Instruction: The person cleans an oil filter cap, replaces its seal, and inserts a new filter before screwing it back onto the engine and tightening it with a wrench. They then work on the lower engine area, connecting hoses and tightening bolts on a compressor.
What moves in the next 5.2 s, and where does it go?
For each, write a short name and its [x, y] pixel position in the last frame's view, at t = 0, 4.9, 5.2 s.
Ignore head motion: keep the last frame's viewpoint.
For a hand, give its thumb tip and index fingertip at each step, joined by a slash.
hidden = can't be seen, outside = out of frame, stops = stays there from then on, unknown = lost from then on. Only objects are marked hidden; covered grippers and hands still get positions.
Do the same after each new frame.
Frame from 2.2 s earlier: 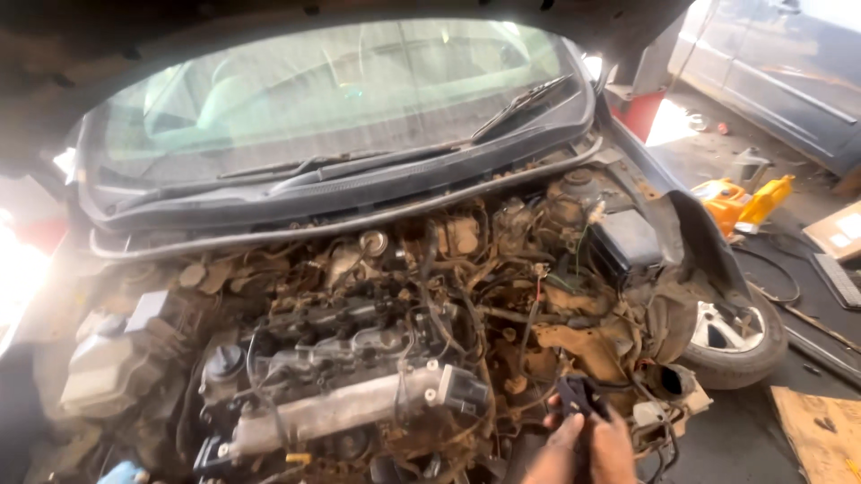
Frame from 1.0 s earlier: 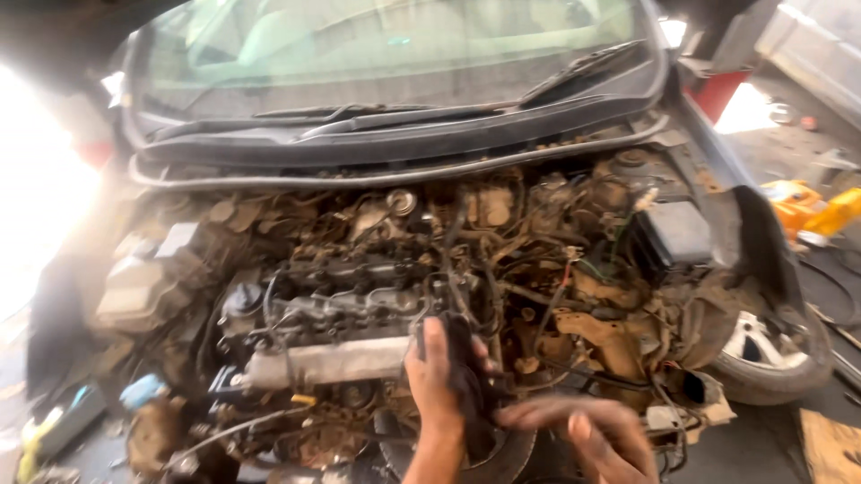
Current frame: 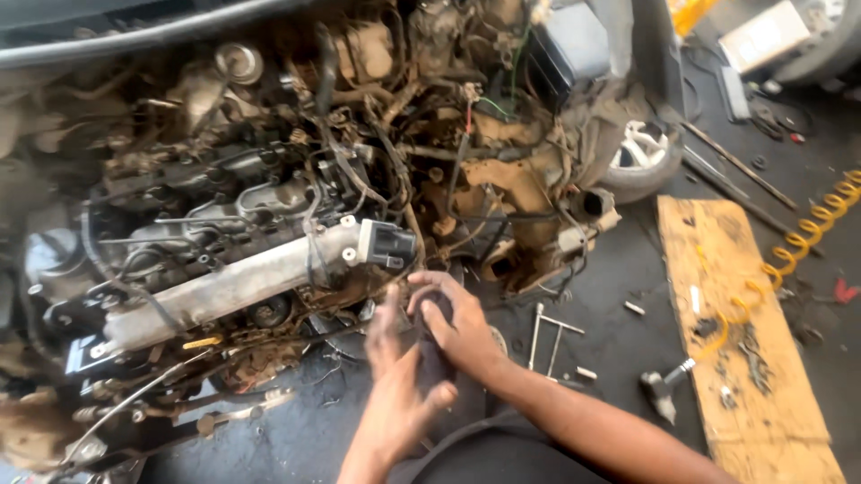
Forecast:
black cloth rag: [432, 336] hidden [445, 426]
grey wiring harness branch: [565, 278] [693, 230] [688, 260]
right hand: [425, 300]/[416, 283] [698, 236]/[676, 230] [690, 275]/[671, 259]

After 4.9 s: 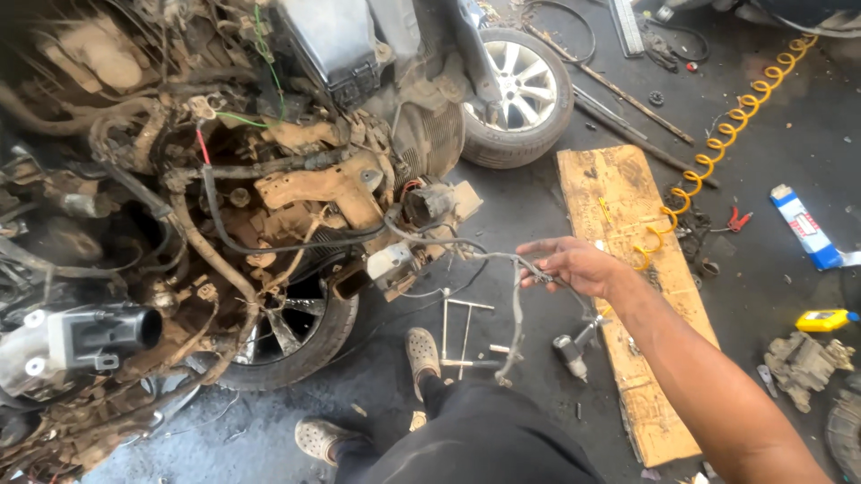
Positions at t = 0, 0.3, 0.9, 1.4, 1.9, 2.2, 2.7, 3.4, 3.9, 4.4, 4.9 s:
black cloth rag: hidden outside [526, 346] [359, 376] [331, 406] outside outside outside [241, 459] hidden hidden
grey wiring harness branch: [517, 269] [526, 302] [413, 334] [413, 334] hidden hidden hidden hidden hidden hidden hidden
tan curved AC hose with metal fittings: hidden hidden hidden hidden hidden hidden hidden hidden [80, 465] [80, 465] [96, 457]
right hand: [538, 264]/[522, 254] [548, 305]/[529, 284] [510, 363]/[511, 361] [356, 396]/[367, 390] [325, 428]/[321, 410] outside outside outside outside [183, 471]/[191, 465] [190, 479]/[194, 472]

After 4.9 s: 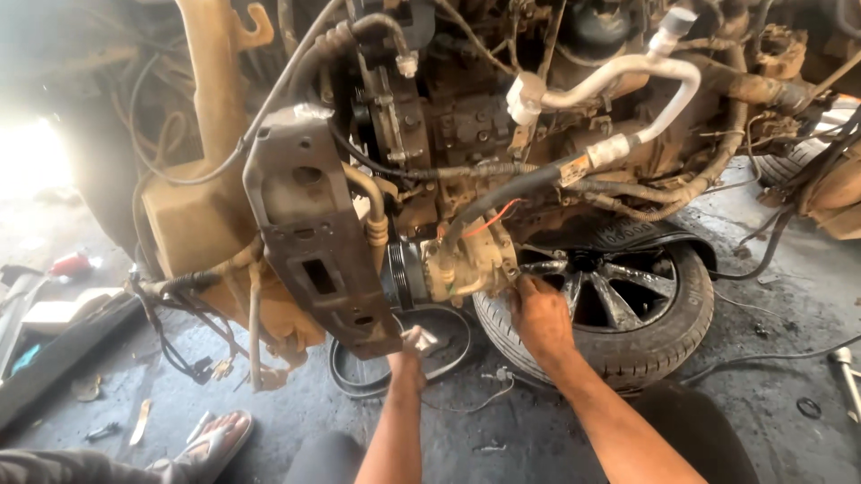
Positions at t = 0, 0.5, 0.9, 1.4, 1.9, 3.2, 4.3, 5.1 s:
tan curved AC hose with metal fittings: [378, 249] [391, 293] [403, 297] [397, 283] [406, 287] [398, 293] [405, 291] [417, 286]
left hand: [423, 328]/[421, 330] [481, 356]/[474, 362] [506, 356]/[514, 368] [529, 333]/[508, 347] [533, 291]/[517, 291] [520, 285]/[507, 281] [541, 298]/[527, 301] [538, 293]/[555, 309]
right hand: [512, 293]/[519, 285] [519, 300]/[518, 291] [545, 308]/[550, 304] [554, 346]/[540, 335] [554, 346]/[541, 336] [555, 342]/[545, 331] [558, 340]/[552, 330] [574, 340]/[557, 328]

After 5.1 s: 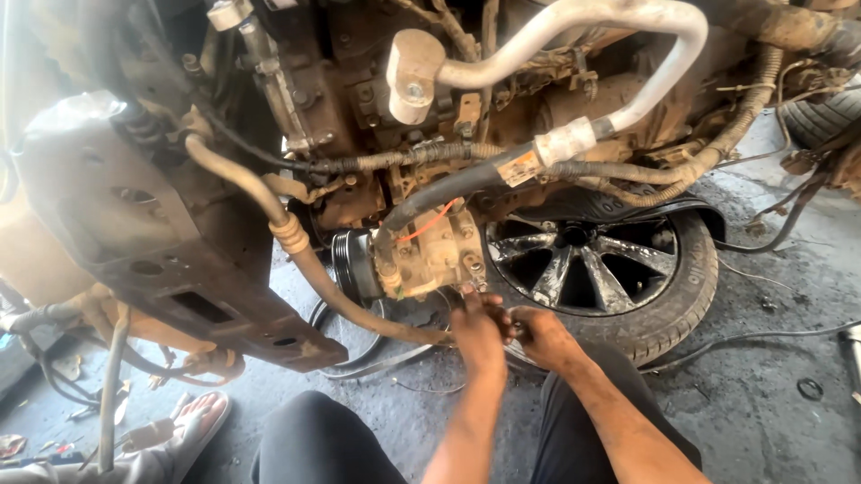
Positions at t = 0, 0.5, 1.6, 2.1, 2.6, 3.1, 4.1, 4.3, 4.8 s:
tan curved AC hose with metal fittings: [320, 280] [315, 283] [316, 286] [317, 285] [320, 289] [327, 281] [333, 286] stops
left hand: [471, 284]/[494, 301] [483, 273]/[482, 290] [462, 278]/[488, 287] [469, 278]/[487, 286] [475, 274]/[491, 289] [472, 272]/[494, 288] [467, 279]/[492, 281] [473, 272]/[495, 280] [476, 275]/[486, 278]

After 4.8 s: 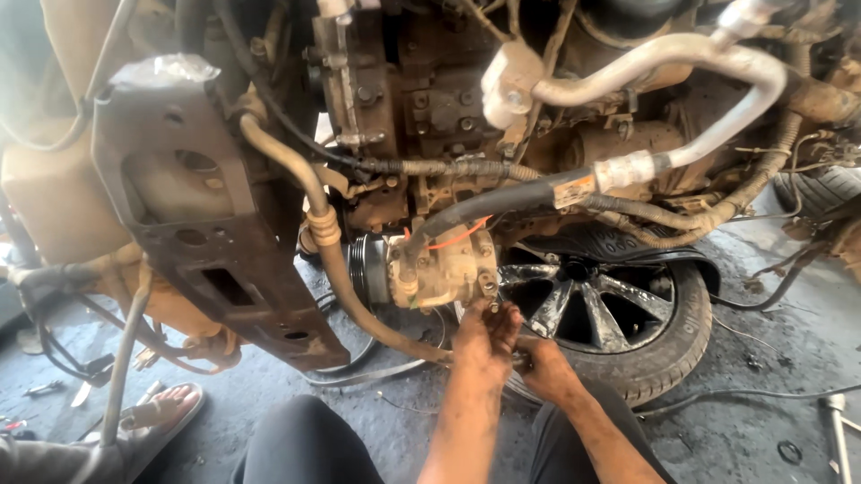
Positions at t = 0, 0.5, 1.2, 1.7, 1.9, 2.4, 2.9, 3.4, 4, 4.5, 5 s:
right hand: [519, 364]/[508, 348] [525, 362]/[522, 356] [516, 367]/[516, 357] [516, 362]/[515, 352] [518, 365]/[517, 359] stops

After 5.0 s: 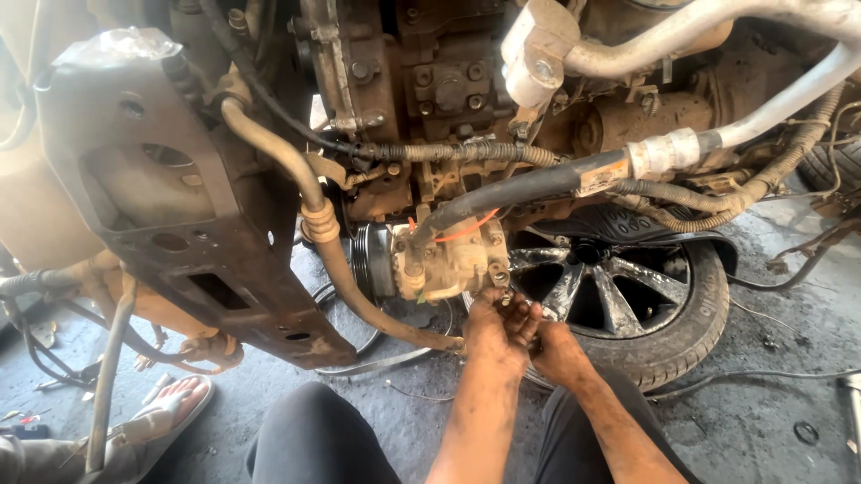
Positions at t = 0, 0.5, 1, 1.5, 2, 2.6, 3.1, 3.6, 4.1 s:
tan curved AC hose with metal fittings: [343, 284] [341, 286] [344, 281] [336, 295] [332, 303] [343, 304] [351, 328] [386, 342] [400, 347]
left hand: [497, 291]/[507, 295] [486, 292]/[511, 295] [478, 357]/[492, 360] [451, 319]/[457, 323] [432, 316]/[436, 324] [428, 312]/[437, 325] [421, 317]/[431, 326] [429, 326]/[448, 339] [427, 333]/[445, 343]
right hand: [531, 348]/[524, 339] [528, 348]/[526, 340] [539, 337]/[530, 310] [545, 303]/[539, 275] [526, 274]/[512, 247] [533, 270]/[514, 246] [542, 254]/[528, 248] [550, 231]/[525, 233] [540, 219]/[530, 230]

